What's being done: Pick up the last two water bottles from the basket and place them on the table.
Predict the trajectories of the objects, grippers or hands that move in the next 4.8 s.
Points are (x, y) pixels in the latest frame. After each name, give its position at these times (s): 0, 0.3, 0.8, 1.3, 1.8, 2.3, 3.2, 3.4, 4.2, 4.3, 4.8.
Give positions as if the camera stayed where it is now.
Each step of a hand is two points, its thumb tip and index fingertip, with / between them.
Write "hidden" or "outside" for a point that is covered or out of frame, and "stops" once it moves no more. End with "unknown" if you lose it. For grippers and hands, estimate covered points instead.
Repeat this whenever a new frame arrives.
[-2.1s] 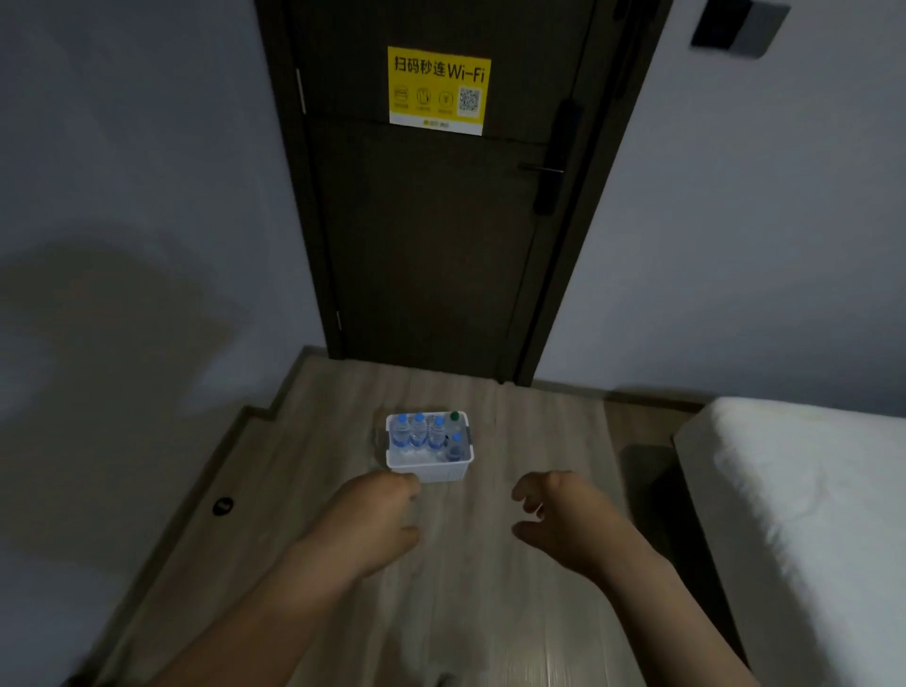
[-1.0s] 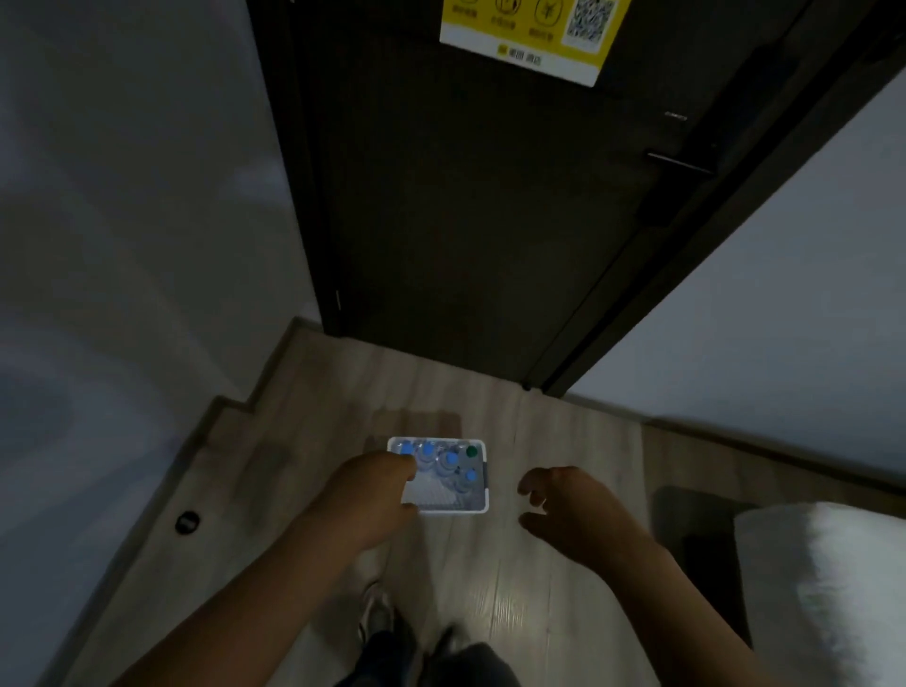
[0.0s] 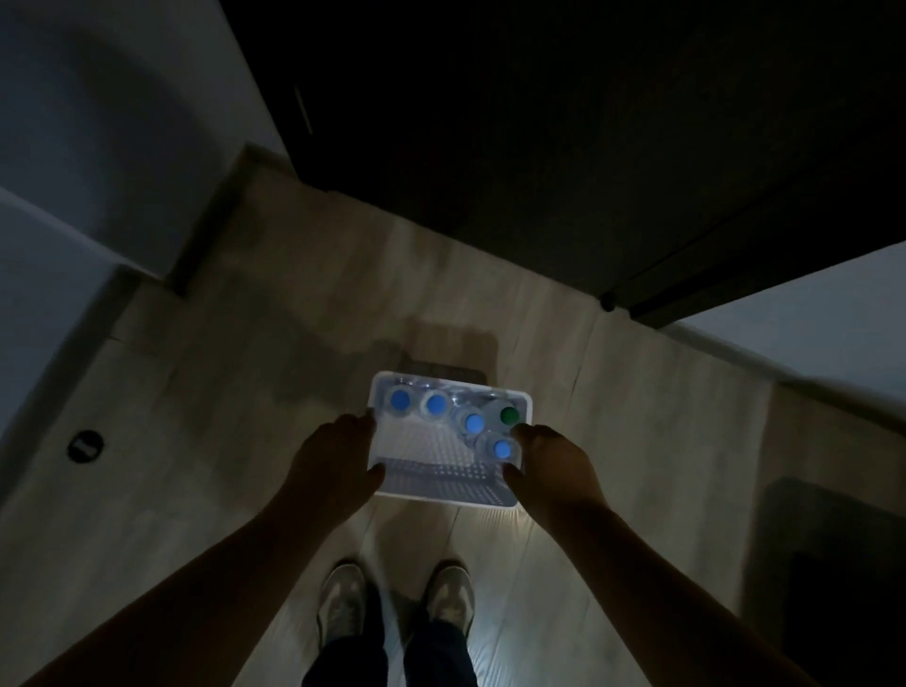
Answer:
blue-capped water bottle: (403, 402) (403, 402) (402, 405) (400, 407) (390, 450) (345, 519) hidden hidden hidden hidden hidden
blue-capped water bottle: (471, 421) (471, 421) (471, 421) (468, 425) (473, 451) (504, 520) hidden hidden hidden hidden hidden
left hand: (391, 456)/(377, 417) (404, 438)/(391, 400) (409, 417)/(404, 377) (405, 420)/(404, 389) (397, 469)/(392, 434) (318, 598)/(288, 566) unknown
right hand: (501, 460)/(508, 437) (474, 443)/(482, 419) (468, 435)/(477, 410) (462, 435)/(472, 406) (467, 462)/(482, 435) (491, 581)/(537, 520) unknown

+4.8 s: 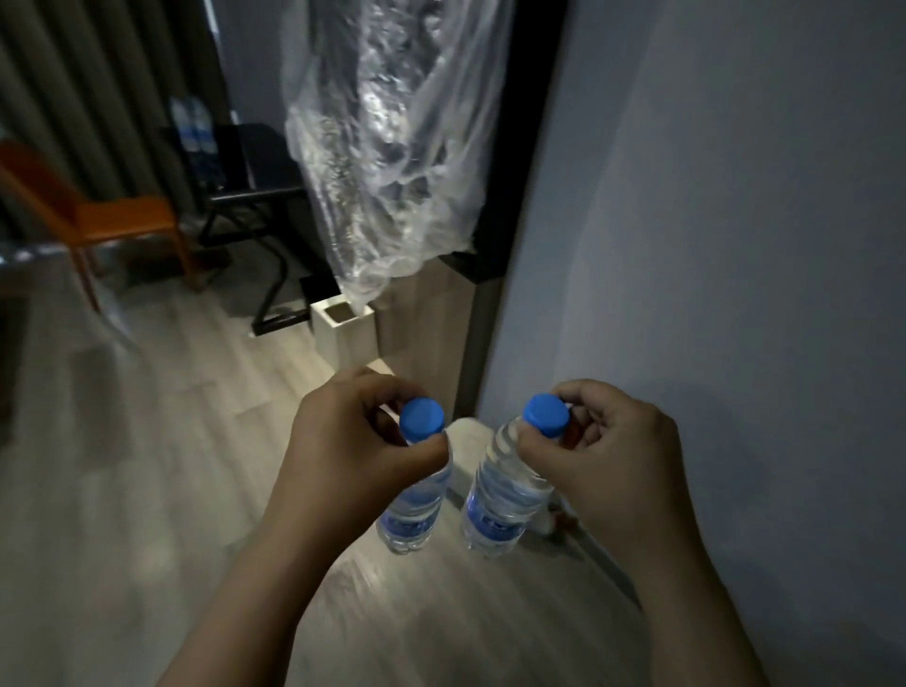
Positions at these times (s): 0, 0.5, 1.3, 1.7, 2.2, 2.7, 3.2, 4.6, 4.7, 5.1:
blue-capped water bottle: (416, 487) (235, 406) (100, 263) (71, 212) (116, 159) (95, 134) (63, 116) (61, 72) stops
blue-capped water bottle: (510, 483) (307, 370) (174, 257) (142, 215) (161, 155) (133, 134) (102, 118) (88, 76) stops
left hand: (441, 443)/(436, 408) (246, 365)/(228, 336) (106, 238)/(92, 217) (80, 192)/(66, 167) (110, 141)/(98, 128) (94, 120)/(87, 107) (66, 104)/(61, 93) (67, 67)/(61, 55) (65, 66)/(57, 52) (71, 66)/(65, 53)
right hand: (511, 433)/(528, 410) (299, 334)/(305, 314) (165, 230)/(168, 218) (131, 185)/(136, 177) (150, 138)/(154, 131) (125, 116)/(129, 112) (95, 100)/(101, 99) (85, 65)/(92, 66) (85, 67)/(91, 66) (93, 69)/(98, 68)

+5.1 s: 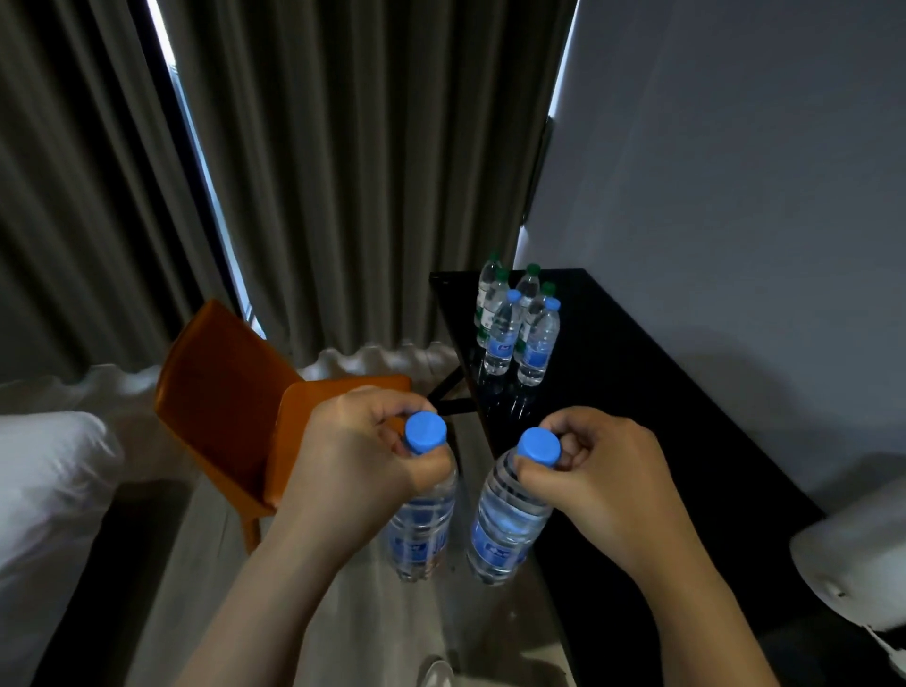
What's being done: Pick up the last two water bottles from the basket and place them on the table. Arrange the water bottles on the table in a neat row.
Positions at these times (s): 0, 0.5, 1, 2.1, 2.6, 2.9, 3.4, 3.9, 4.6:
blue-capped water bottle: (422, 507) (484, 357) (522, 342) stops
blue-capped water bottle: (511, 511) (542, 380) (571, 381) (557, 376) stops
left hand: (441, 457)/(445, 424) (499, 330)/(499, 311) (539, 320)/(539, 304) (532, 332)/(536, 322) (533, 330)/(535, 320) (533, 331)/(535, 321) (533, 332)/(535, 322) (538, 325)/(544, 313) (566, 370)/(586, 362)
right hand: (518, 470)/(536, 460) (550, 338)/(560, 329) (575, 339)/(584, 329) (561, 344)/(574, 339) (561, 347)/(571, 340) (558, 343)/(569, 338) (558, 342)/(570, 342) (568, 391)/(577, 388) (588, 416)/(602, 415)

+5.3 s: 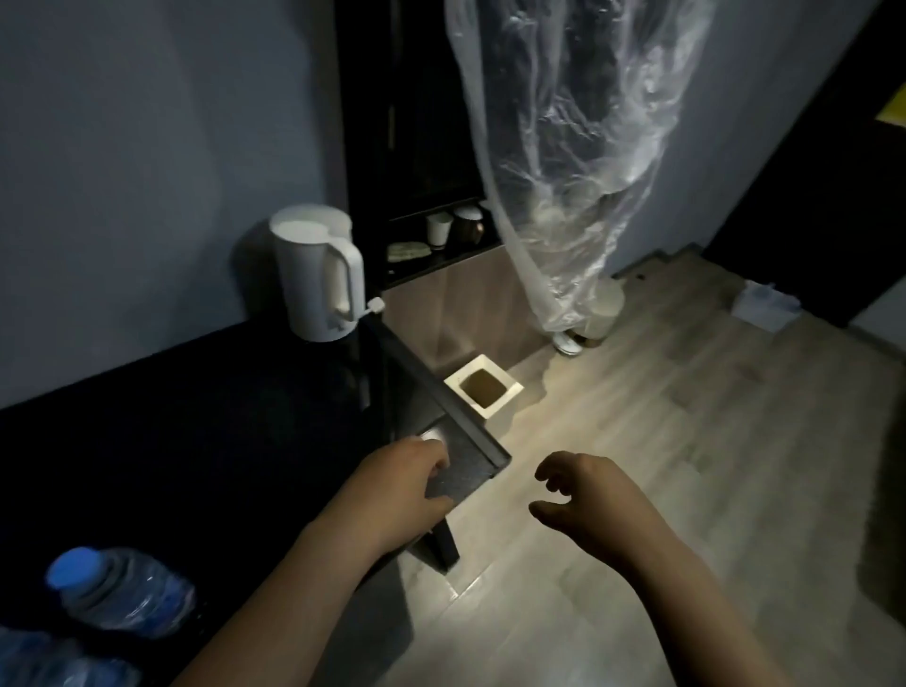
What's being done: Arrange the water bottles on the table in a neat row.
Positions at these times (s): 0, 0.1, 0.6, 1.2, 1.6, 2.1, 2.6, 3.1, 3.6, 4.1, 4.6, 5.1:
left hand: (455, 493)/(454, 462) (493, 498)/(490, 469) (755, 530)/(750, 498) outside outside outside outside outside outside outside outside (891, 173)/(892, 170)
right hand: (528, 501)/(529, 471) (566, 509)/(569, 480) (846, 564)/(848, 535) outside outside outside outside outside outside outside outside outside

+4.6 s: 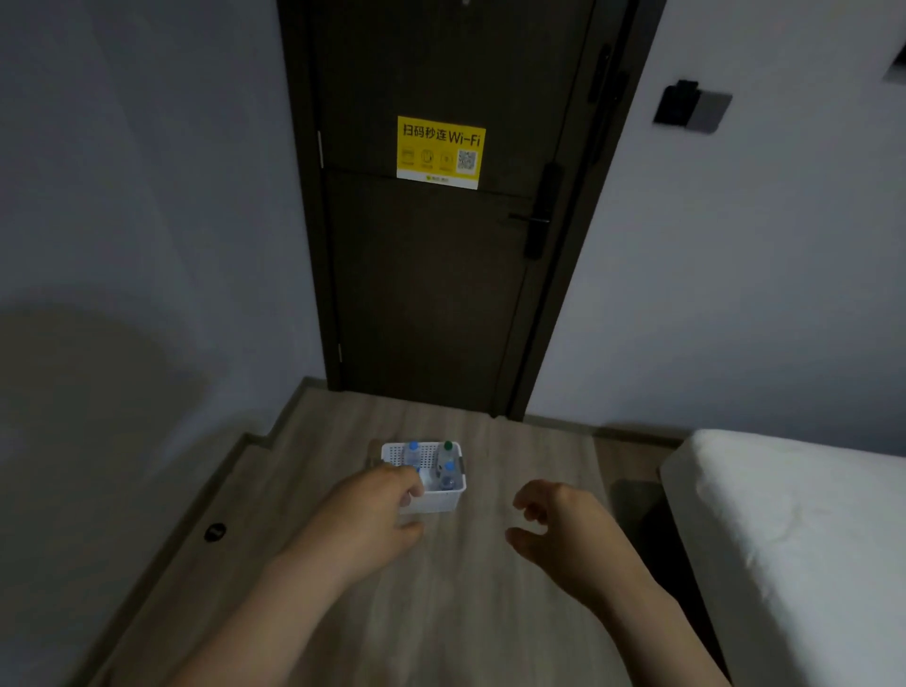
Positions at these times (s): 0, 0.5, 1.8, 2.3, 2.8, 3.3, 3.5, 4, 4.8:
blue-capped water bottle: (413, 456) (413, 456) (413, 456) (413, 456) (413, 460) (408, 461) (405, 458) (393, 421) (363, 312)
blue-capped water bottle: (447, 476) (447, 476) (447, 476) (447, 476) (447, 473) (447, 473) (447, 466) (438, 419) (415, 291)
left hand: (426, 519)/(427, 489) (406, 400)/(407, 385) (406, 424)/(404, 419) (416, 454)/(410, 438) (416, 451)/(415, 442) (412, 453)/(410, 444) (408, 448)/(406, 440) (397, 408)/(394, 399) (366, 287)/(362, 278)
right hand: (499, 535)/(503, 503) (465, 418)/(467, 404) (445, 431)/(450, 427) (444, 462)/(451, 457) (444, 463)/(450, 459) (444, 466)/(451, 461) (442, 459)/(450, 454) (434, 411)/(443, 405) (417, 277)/(418, 266)

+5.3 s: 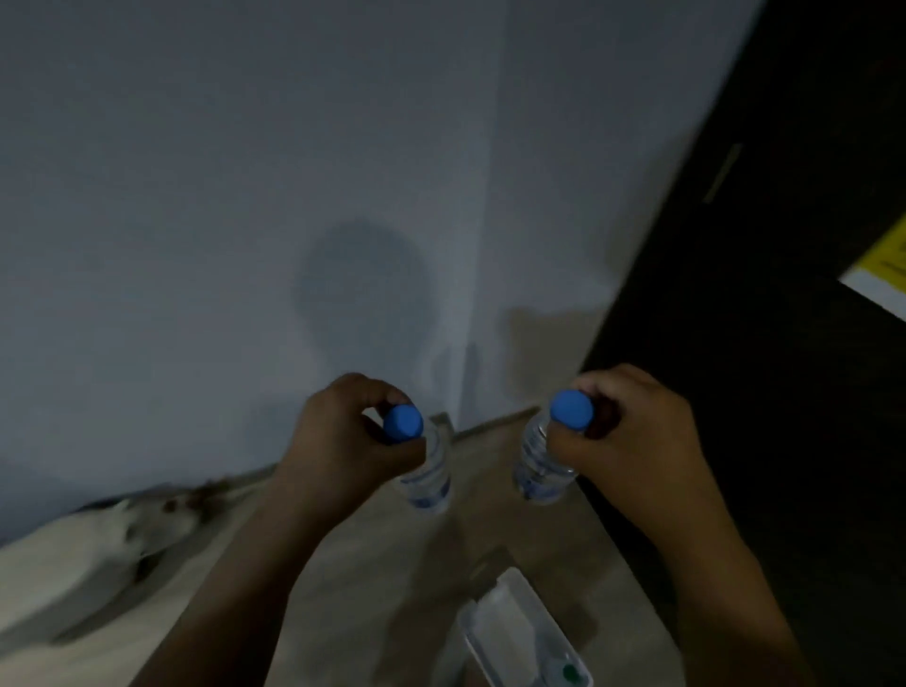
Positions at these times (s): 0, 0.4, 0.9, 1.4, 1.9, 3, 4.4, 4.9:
blue-capped water bottle: (419, 462) outside hidden hidden hidden hidden hidden hidden
blue-capped water bottle: (549, 453) (190, 528) hidden hidden hidden hidden hidden hidden
left hand: (419, 446)/(412, 417) outside unknown
right hand: (551, 437)/(560, 413) (188, 499)/(187, 468) unknown

